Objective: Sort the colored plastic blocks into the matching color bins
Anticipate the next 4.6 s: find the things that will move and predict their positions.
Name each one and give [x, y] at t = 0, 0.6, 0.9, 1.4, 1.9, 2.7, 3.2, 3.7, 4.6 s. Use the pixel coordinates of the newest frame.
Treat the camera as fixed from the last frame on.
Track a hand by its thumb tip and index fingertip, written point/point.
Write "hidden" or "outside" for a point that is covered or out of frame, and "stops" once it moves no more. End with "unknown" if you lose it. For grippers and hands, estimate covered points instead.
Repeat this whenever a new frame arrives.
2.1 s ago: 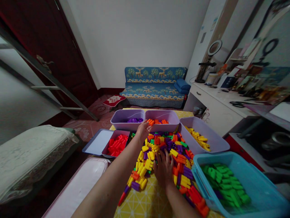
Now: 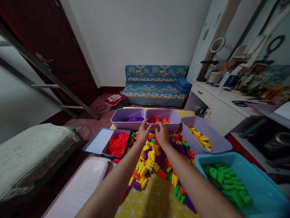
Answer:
yellow block: hidden [158, 137] [158, 138] [165, 134] [173, 129] hidden hidden hidden hidden
orange block: hidden hidden hidden [153, 146] [153, 146] [154, 147] [154, 144] [155, 139] [156, 134]
right hand: [157, 129]/[156, 123] [155, 145]/[154, 139] [161, 141]/[157, 135] [160, 142]/[158, 139] [177, 131]/[174, 130] [154, 150]/[153, 142] [159, 145]/[156, 142] [157, 140]/[157, 137] [162, 141]/[157, 132]

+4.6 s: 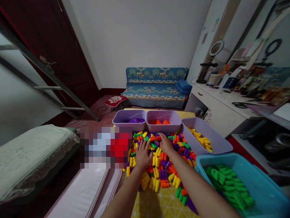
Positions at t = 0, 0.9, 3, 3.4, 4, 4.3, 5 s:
right hand: [163, 142]/[158, 133] [162, 140]/[161, 138] [157, 148]/[154, 138] [157, 148]/[154, 138] [156, 148]/[152, 141] [173, 144]/[173, 138] [173, 142]/[172, 138]

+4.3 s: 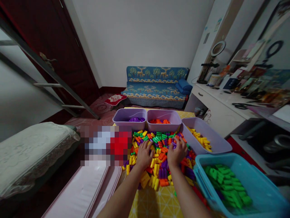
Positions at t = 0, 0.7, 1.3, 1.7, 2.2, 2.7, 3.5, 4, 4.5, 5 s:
yellow block: hidden hidden hidden hidden hidden [151, 147] [149, 145] [145, 143] [151, 145] [191, 130]
left hand: [152, 151]/[153, 142] [153, 150]/[149, 140] [153, 151]/[150, 141] [153, 152]/[152, 141] [153, 152]/[152, 142] [151, 152]/[150, 138] [149, 146]/[149, 143] [145, 145]/[144, 142] [150, 148]/[151, 143] [150, 149]/[150, 142]
right hand: [173, 143]/[173, 138] [173, 142]/[173, 137] [173, 147]/[174, 144] [176, 142]/[177, 142] [196, 145]/[190, 140] [155, 149]/[150, 144] [157, 147]/[156, 142] [156, 150]/[156, 141] [154, 146]/[153, 144] [193, 134]/[190, 132]

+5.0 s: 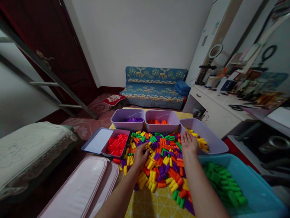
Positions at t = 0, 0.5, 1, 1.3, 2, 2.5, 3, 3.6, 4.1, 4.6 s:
bunch of green blocks: hidden hidden hidden hidden hidden [168, 145] [169, 146] [159, 142] [154, 143] [154, 144]
right hand: [191, 135]/[188, 133] [162, 143]/[166, 141] [170, 156]/[174, 150] [168, 152]/[172, 147] [173, 140]/[176, 142] [165, 142]/[166, 142] [171, 147]/[173, 144] [160, 144]/[162, 142] [155, 146]/[157, 145] unknown

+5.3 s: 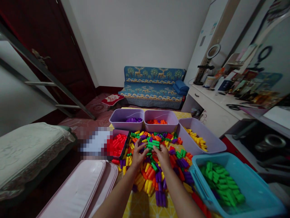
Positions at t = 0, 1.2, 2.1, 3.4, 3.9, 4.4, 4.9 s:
bunch of green blocks: [153, 145] [207, 160] hidden hidden hidden hidden hidden
right hand: [153, 146]/[154, 146] [202, 152]/[196, 147] [183, 135]/[184, 136] [168, 142]/[167, 137] [165, 143]/[166, 138] [152, 150]/[148, 147] [161, 149]/[160, 147]

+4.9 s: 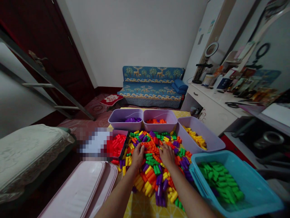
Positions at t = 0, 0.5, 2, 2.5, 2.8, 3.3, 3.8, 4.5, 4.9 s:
red block: [155, 141] [155, 141] [154, 143] [158, 144] [152, 145] [129, 137] [119, 134] hidden hidden
left hand: [144, 146]/[145, 146] [146, 140]/[146, 140] [152, 147]/[154, 138] [153, 150]/[157, 139] [153, 146]/[154, 142] [130, 136]/[128, 136] [121, 137]/[118, 137] [142, 142]/[143, 135] [140, 141]/[145, 137]
right hand: [160, 149]/[159, 146] [160, 148]/[159, 145] [159, 150]/[154, 142] [159, 146]/[157, 143] [157, 143]/[156, 143] [157, 148]/[155, 144] stops

